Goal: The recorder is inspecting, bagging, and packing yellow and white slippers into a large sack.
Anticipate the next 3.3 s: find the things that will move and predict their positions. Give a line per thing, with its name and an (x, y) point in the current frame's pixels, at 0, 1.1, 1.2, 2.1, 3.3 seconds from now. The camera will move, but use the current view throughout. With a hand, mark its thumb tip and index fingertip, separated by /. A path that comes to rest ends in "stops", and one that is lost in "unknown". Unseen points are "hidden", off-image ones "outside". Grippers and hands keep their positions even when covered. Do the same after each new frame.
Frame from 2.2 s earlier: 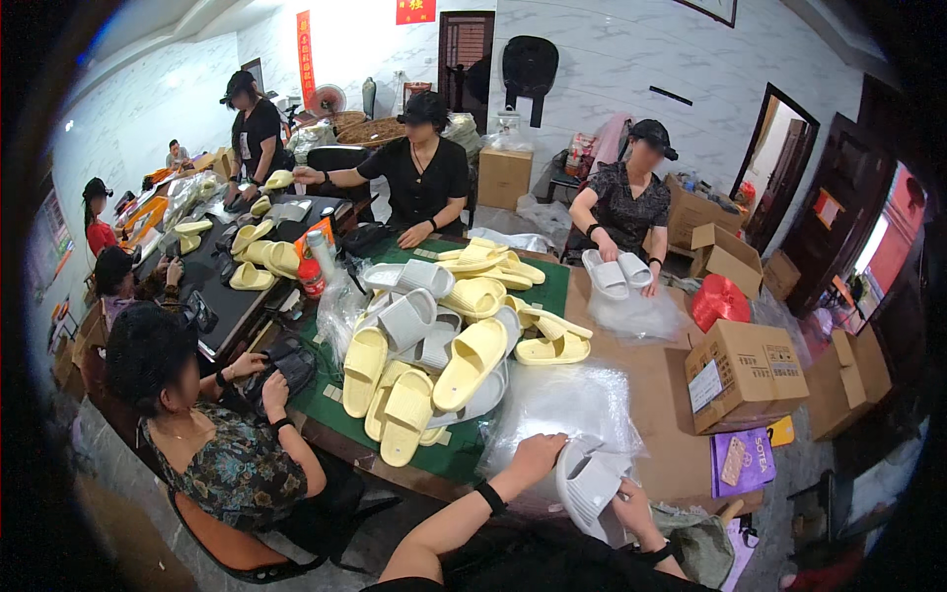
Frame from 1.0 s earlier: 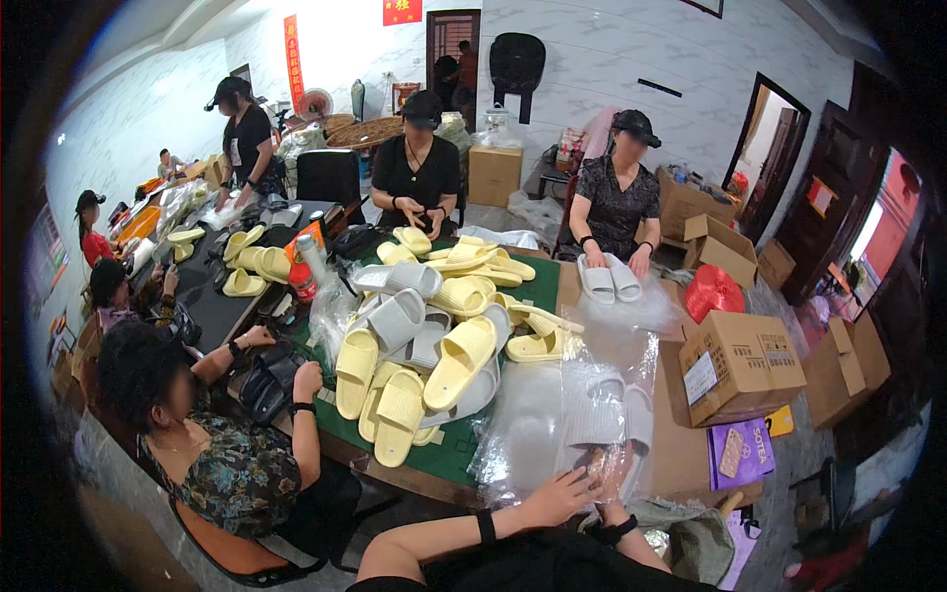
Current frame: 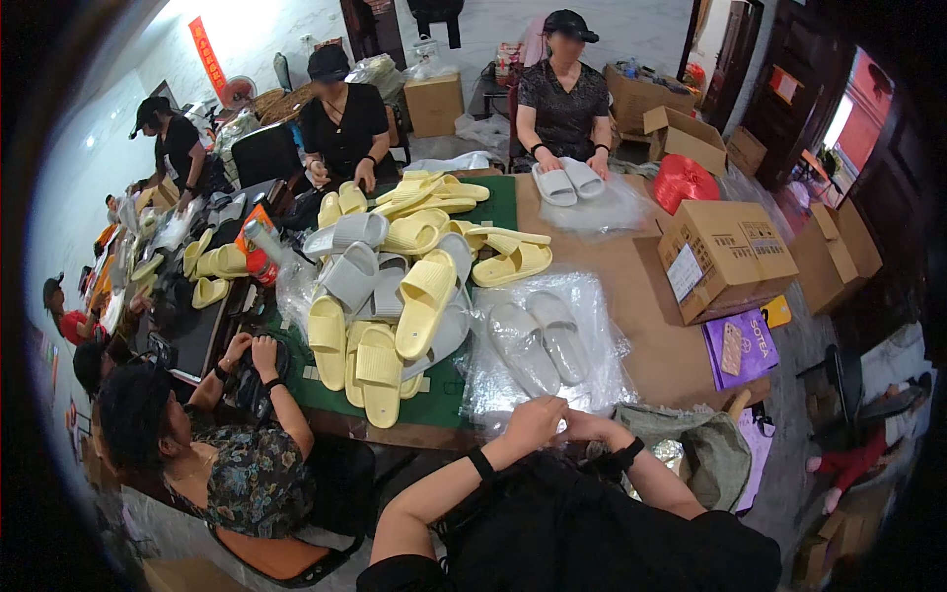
pair of grey-white slippers: (539, 340) (653, 332) stops
clear plastic bag: (542, 352) (655, 344) stops
pair of yellow slippers: (354, 360) (354, 360) (354, 360) (439, 304) (568, 356)
left hand: (562, 410)/(563, 406) (409, 372)/(373, 372) (404, 372)/(366, 375) (440, 329)/(423, 314) (687, 556)/(755, 513)
right hand: (548, 437)/(542, 414) (636, 386)/(663, 374) (626, 392)/(652, 376) (551, 440)/(549, 411) (554, 439)/(550, 412)

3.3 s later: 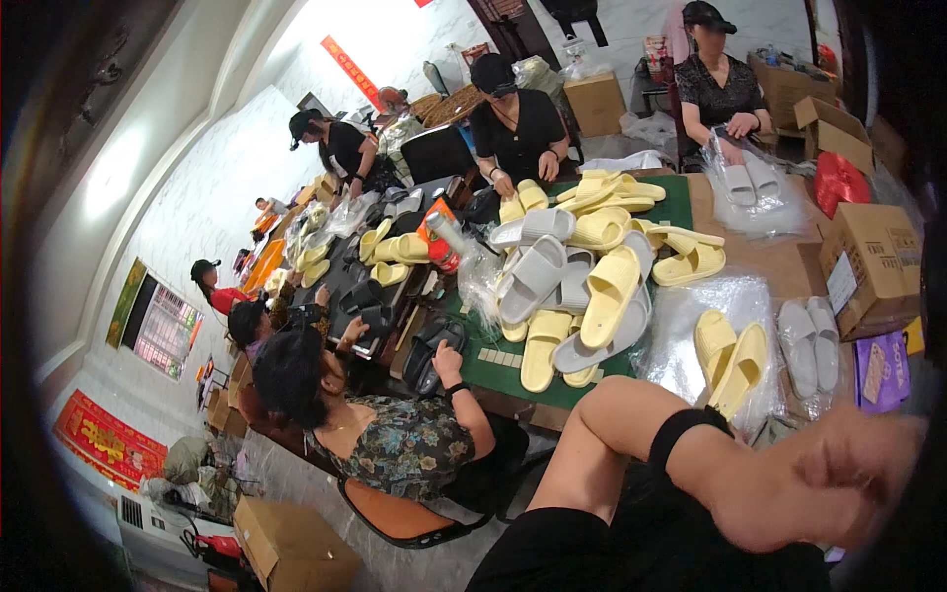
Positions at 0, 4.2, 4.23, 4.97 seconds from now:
pair of yellow slippers: (731, 363) (731, 357) (729, 353) (730, 334)
left hand: (809, 511)/(860, 492) (679, 406)/(688, 388) (676, 410)/(685, 393) (670, 427)/(690, 408)
right hand: (703, 446)/(705, 418) (723, 370)/(723, 358) (722, 365)/(725, 354) (737, 344)/(738, 339)

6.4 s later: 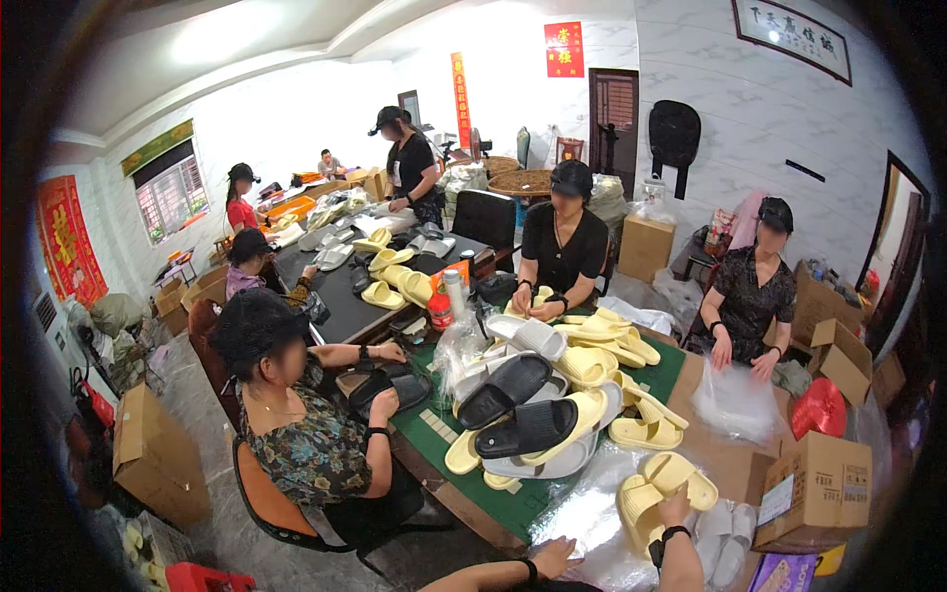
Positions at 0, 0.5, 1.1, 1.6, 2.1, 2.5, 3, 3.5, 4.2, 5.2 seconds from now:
pair of yellow slippers: (661, 497) (655, 492) (615, 539) (623, 535) (642, 563) (621, 568) (614, 579) (653, 556) (662, 532) (660, 516)
clear plastic bag: hidden hidden hidden hidden (633, 504) (633, 504) (635, 503) (638, 510) (679, 512) (657, 518)
left hand: (567, 563)/(582, 558) (566, 562)/(575, 556) (544, 563)/(570, 553) (553, 556)/(572, 540) (576, 554)/(593, 535) (575, 534)/(579, 532) (603, 522)/(613, 512) (627, 556)/(645, 547) (627, 568)/(649, 561) (608, 556)/(608, 538)
right hand: (661, 501)/(678, 486) (658, 504)/(665, 500) (599, 549)/(605, 548) (620, 539)/(624, 531) (641, 571)/(644, 556) (631, 575)/(625, 567) (623, 580)/(619, 574) (634, 565)/(637, 564) (641, 553)/(657, 547) (635, 523)/(650, 517)

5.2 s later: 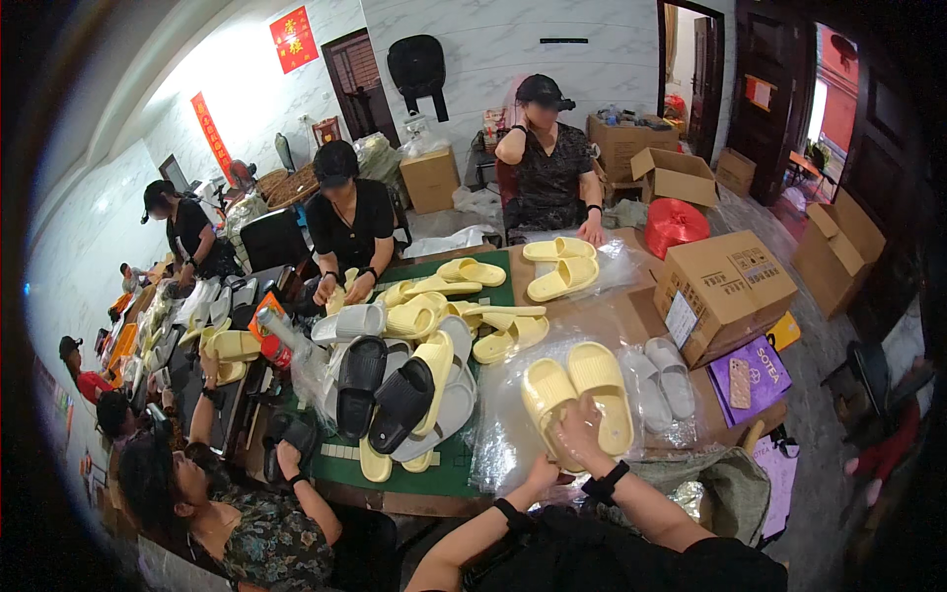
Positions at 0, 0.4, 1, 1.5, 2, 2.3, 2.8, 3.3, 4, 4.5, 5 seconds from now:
pair of yellow slippers: (579, 400) (545, 411) (610, 394) (636, 353) (646, 378) stops
clear plastic bag: (579, 403) (548, 415) (603, 406) (645, 353) (656, 389) stops
pair of black slippers: (290, 444) (290, 444) (290, 444) (290, 444) (290, 444) (290, 444) (409, 337) (558, 392) (562, 406) stops
pair of black slippers: (382, 395) (382, 395) (382, 395) (382, 395) (382, 395) (382, 395) (382, 395) (382, 395) (369, 384) (381, 329) (427, 231)
yellow slippers: (434, 374) (434, 374) (434, 374) (434, 374) (434, 374) (434, 374) (434, 374) (434, 374) (417, 350) (412, 294) (475, 227)
left hand: (563, 461)/(551, 445) (553, 452)/(553, 448) (566, 433)/(578, 424) (559, 488)/(557, 477) (559, 482)/(558, 474) (516, 382)/(511, 364) (451, 359)/(444, 342) (559, 414)/(556, 385) (389, 412)/(357, 415) (394, 379)/(387, 376) (440, 280)/(423, 264)
right hand: (558, 421)/(568, 407) (580, 450)/(584, 450) (635, 401)/(624, 416) (699, 315)/(684, 321) (699, 423)/(690, 422) (605, 434)/(602, 432) (553, 495)/(553, 485) (559, 493)/(558, 483) (440, 385)/(462, 371) (440, 358)/(444, 343) (491, 266)/(491, 264)

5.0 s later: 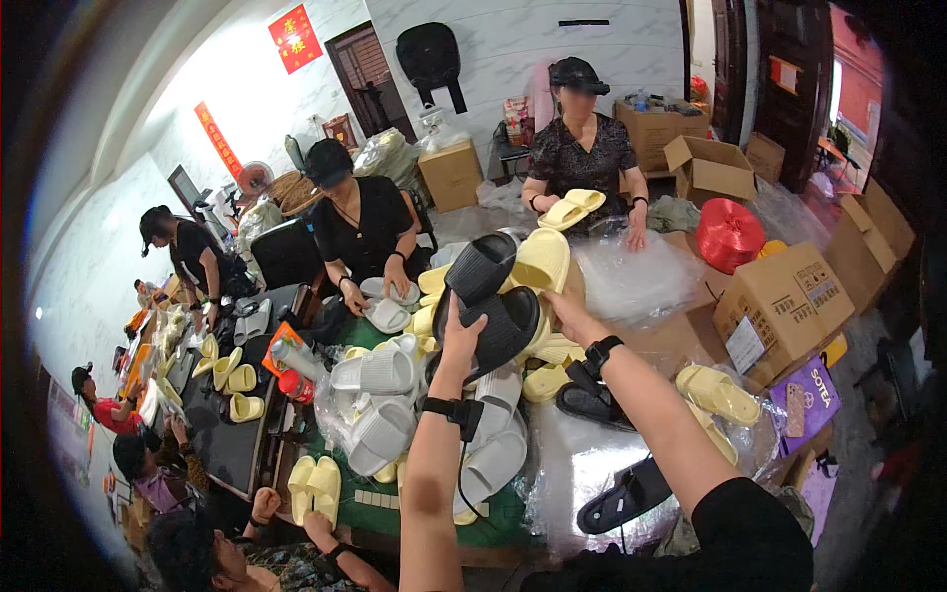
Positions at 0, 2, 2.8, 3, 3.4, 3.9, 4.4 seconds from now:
pair of black slippers: (485, 303) (525, 336) stops
pair of grey-white slippers: (382, 422) (521, 343) (568, 366) stops
pair of grey-white slippers: (493, 444) (493, 444) (493, 444) (469, 461) (499, 419) (582, 274) (540, 289)
left hand: (484, 318)/(460, 295) (507, 393)/(495, 367) (473, 464)/(444, 437) (461, 449)/(451, 432) (467, 387)/(465, 377) (577, 266)/(580, 259) (531, 297)/(514, 289)
right hand: (542, 295)/(540, 289) (571, 532)/(567, 520) (583, 531)/(581, 521) (584, 530)/(583, 521) (600, 523)/(599, 514) (611, 516)/(609, 508) (626, 521)/(623, 514)

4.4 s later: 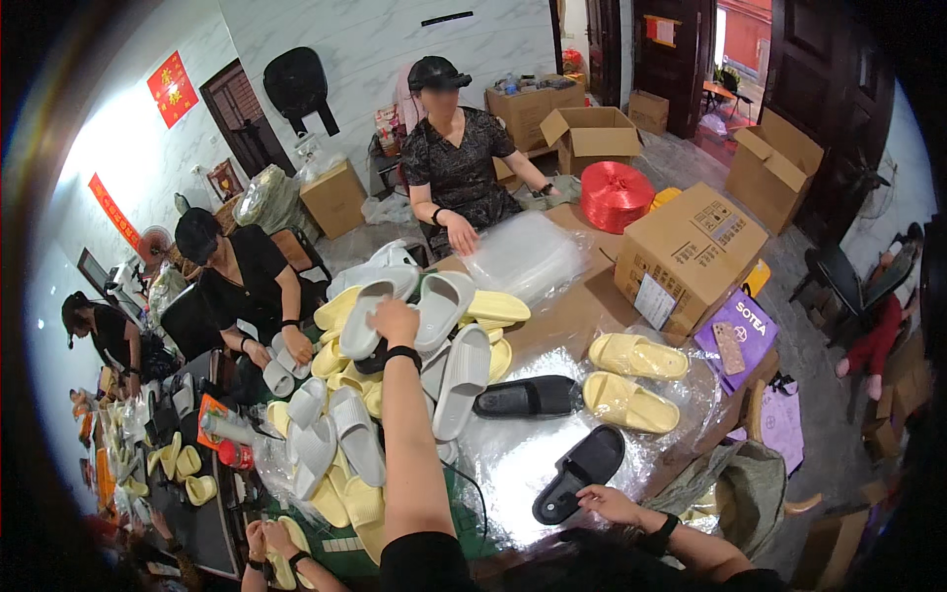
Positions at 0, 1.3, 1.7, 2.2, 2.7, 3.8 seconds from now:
pair of black slippers: (553, 435) (558, 438) (552, 425) (544, 466) (567, 461) (625, 521)
pair of grey-white slippers: (407, 311) (524, 295) stops
left hand: (416, 314)/(399, 309) (544, 509)/(530, 494) (537, 503)/(529, 490) (531, 508)/(529, 494) (547, 525)/(555, 507) (551, 489)/(555, 476)
right hand: (583, 502)/(578, 496) (559, 462)/(551, 454) (550, 418)/(536, 404) (568, 446)/(555, 440) (578, 478)/(572, 465) (646, 508)/(634, 510)

